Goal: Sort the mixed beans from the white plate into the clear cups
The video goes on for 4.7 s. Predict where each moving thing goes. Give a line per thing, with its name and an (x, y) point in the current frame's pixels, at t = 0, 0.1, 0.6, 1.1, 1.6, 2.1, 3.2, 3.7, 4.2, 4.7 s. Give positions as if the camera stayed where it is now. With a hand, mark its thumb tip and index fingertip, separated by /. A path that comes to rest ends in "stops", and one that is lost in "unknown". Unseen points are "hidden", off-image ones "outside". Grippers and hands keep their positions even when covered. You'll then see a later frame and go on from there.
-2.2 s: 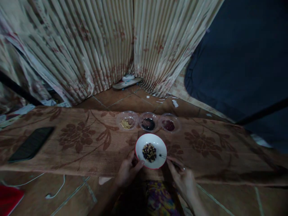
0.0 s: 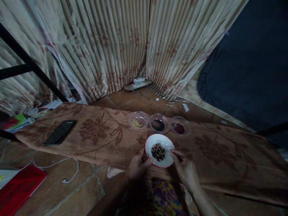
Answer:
thin metal chopsticks: (175, 154) (173, 154) (172, 154) (172, 154) (173, 155) (176, 156) (180, 156) (195, 136) (199, 151) (177, 156)
right hand: (172, 154)/(170, 152) (171, 153)/(169, 152) (170, 152)/(166, 151) (169, 153)/(167, 151) (170, 154)/(167, 152) (174, 155)/(172, 153) (178, 155)/(175, 154) (194, 134)/(191, 133) (195, 148)/(192, 147) (174, 156)/(171, 154)

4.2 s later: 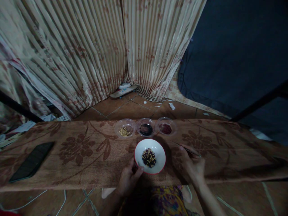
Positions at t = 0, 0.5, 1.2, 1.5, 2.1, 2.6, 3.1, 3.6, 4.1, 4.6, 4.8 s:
thin metal chopsticks: (185, 149) (166, 159) (165, 161) (165, 161) (165, 161) (175, 151) (184, 141) (168, 161) (166, 162) stops
right hand: (181, 148)/(179, 146) (164, 160)/(161, 158) (163, 160)/(160, 160) (162, 160)/(159, 159) (163, 160)/(160, 160) (171, 149)/(169, 148) (179, 139)/(177, 137) (166, 162)/(164, 161) (164, 162)/(162, 161) stops

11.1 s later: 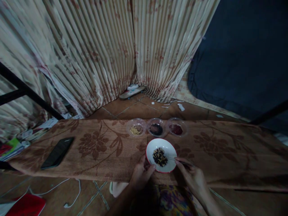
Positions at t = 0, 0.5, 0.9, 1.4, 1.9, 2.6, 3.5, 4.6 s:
thin metal chopsticks: (179, 161) (179, 162) (178, 162) (179, 163) (181, 166) (181, 165) (149, 125) (175, 158)
right hand: (177, 162)/(175, 159) (176, 163)/(174, 160) (177, 162)/(174, 160) (177, 163)/(175, 160) (177, 164)/(174, 161) (178, 166)/(175, 162) (146, 126)/(144, 125) (172, 158)/(169, 155)

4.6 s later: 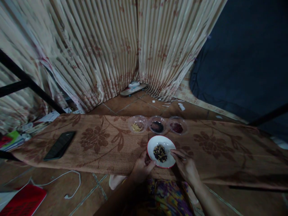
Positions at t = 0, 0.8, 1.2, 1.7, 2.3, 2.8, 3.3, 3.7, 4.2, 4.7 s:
thin metal chopsticks: (175, 154) (174, 154) (173, 154) (173, 154) (156, 125) (182, 145) (180, 157) (177, 157) (177, 157) (181, 148)
right hand: (173, 154)/(169, 152) (171, 154)/(169, 152) (171, 154)/(168, 152) (171, 154)/(168, 152) (155, 126)/(152, 125) (177, 143)/(175, 142) (177, 156)/(174, 155) (175, 156)/(172, 156) (174, 156)/(171, 155) (182, 148)/(180, 150)

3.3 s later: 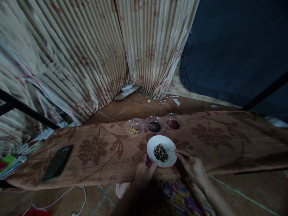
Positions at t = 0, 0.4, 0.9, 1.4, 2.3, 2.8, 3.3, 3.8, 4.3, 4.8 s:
thin metal chopsticks: (180, 154) (177, 154) (177, 155) (179, 145) (170, 119) (185, 148) (181, 159) (182, 161) (184, 154) (171, 123)
right hand: (177, 153)/(174, 153) (174, 154)/(172, 154) (173, 154)/(171, 153) (180, 145)/(179, 148) (166, 118)/(166, 118) (182, 149)/(181, 147) (178, 160)/(176, 158) (178, 161)/(176, 158) (181, 155)/(181, 153) (168, 123)/(167, 123)

